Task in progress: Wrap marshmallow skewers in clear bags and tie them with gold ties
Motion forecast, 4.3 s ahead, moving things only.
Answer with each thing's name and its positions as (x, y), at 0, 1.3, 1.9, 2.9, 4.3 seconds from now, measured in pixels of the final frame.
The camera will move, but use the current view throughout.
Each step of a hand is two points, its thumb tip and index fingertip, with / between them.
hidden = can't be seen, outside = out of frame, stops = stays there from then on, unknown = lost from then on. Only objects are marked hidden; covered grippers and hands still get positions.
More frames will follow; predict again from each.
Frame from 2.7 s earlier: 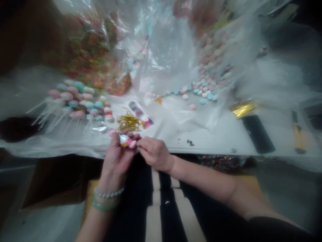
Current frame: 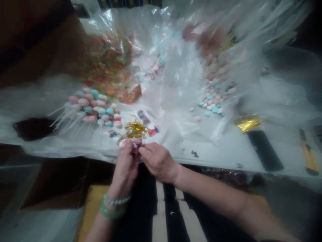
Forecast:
pastel marshmallow skewer: (122, 141) (133, 133) (143, 134) hidden (65, 188)
clear bag with printed label: (120, 140) (133, 131) (143, 132) hidden (65, 188)
left hand: (133, 138)/(138, 140) (131, 145)/(130, 150) (143, 145)/(140, 152) (130, 163)/(125, 168) (54, 175)/(55, 175)

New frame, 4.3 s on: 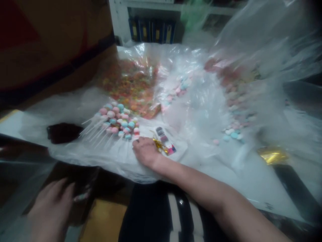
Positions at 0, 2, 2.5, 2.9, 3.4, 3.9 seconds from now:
pink and white marshmallow skewer: (136, 130) hidden (153, 132) (157, 132) (147, 148) (146, 151)
blue, pink and green marshmallow skewer: (129, 130) hidden (138, 134) stops

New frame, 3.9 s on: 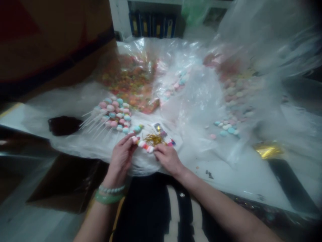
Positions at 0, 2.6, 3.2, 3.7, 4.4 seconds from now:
pink and white marshmallow skewer: (143, 145) hidden (166, 124) (162, 119) (155, 127)
clear bag with printed label: (163, 134) (168, 127) (156, 134) (150, 133) (143, 136)
left hand: (136, 137)/(134, 135) (164, 133)/(163, 133) (161, 132)/(154, 137) (160, 136)/(153, 135) (157, 138)/(152, 136)
right hand: (156, 153)/(152, 156) (174, 131)/(172, 132) (172, 133)/(170, 129) (160, 140)/(162, 140) (155, 148)/(155, 144)

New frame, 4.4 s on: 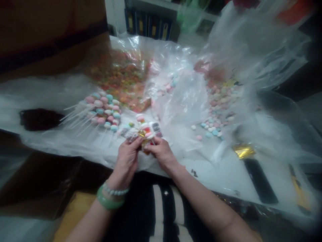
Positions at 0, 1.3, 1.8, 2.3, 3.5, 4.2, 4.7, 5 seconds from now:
pink and white marshmallow skewer: (144, 126) (153, 124) (148, 128) (148, 125) (143, 130) (152, 134) (142, 128) (149, 124)
clear bag with printed label: (132, 135) (137, 139) (136, 139) (134, 135) (133, 137) (124, 138) (131, 137) (137, 140)
right hand: (144, 147)/(143, 143) (149, 141)/(153, 146) (147, 143)/(152, 148) (146, 142)/(149, 147) (143, 144)/(144, 148) (156, 147)/(161, 157) (146, 144)/(145, 143) (149, 140)/(151, 145)

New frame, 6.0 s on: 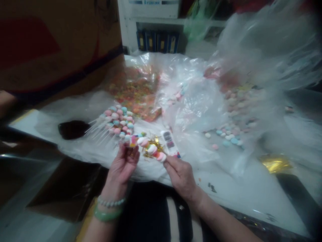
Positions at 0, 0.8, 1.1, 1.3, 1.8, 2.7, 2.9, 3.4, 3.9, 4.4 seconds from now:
pink and white marshmallow skewer: (152, 149) (152, 155) (151, 160) (151, 161) (149, 158) stops
clear bag with printed label: (129, 141) (128, 146) (130, 150) (131, 151) (128, 149) (126, 149) (128, 151) (127, 149) (128, 149) (132, 149)
left hand: (125, 142)/(126, 143) (130, 144)/(129, 145) (132, 147)/(130, 147) (132, 147)/(131, 148) (128, 147)/(127, 147) (126, 148)/(125, 147) (127, 148)/(126, 149) (127, 148)/(126, 148) (130, 148)/(129, 149) (138, 148)/(136, 146)
right hand: (165, 162)/(160, 164) (163, 167)/(166, 176) (163, 173)/(161, 179) (162, 172)/(162, 179) (161, 169)/(163, 177) (162, 171)/(169, 177) (162, 170)/(169, 176) (162, 169)/(167, 176) (161, 170)/(164, 178) (161, 169)/(162, 174)

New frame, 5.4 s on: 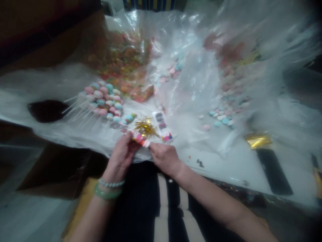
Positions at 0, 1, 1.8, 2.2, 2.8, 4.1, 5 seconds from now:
pink and white marshmallow skewer: (137, 138) (138, 137) (137, 139) (138, 138) (134, 133) (130, 131) (143, 124)
clear bag with printed label: (126, 132) (129, 132) (129, 132) (131, 131) (130, 130) (127, 129) (145, 123)
left hand: (132, 130)/(134, 132) (134, 130)/(134, 129) (127, 124)/(133, 127) (135, 128)/(140, 130) (133, 126)/(141, 129) (144, 128)/(148, 130) (136, 140)/(137, 143)
right hand: (152, 149)/(151, 152) (148, 150)/(152, 156) (150, 150)/(150, 156) (147, 151)/(147, 155) (150, 147)/(147, 149) (144, 140)/(142, 143) (155, 119)/(153, 122)

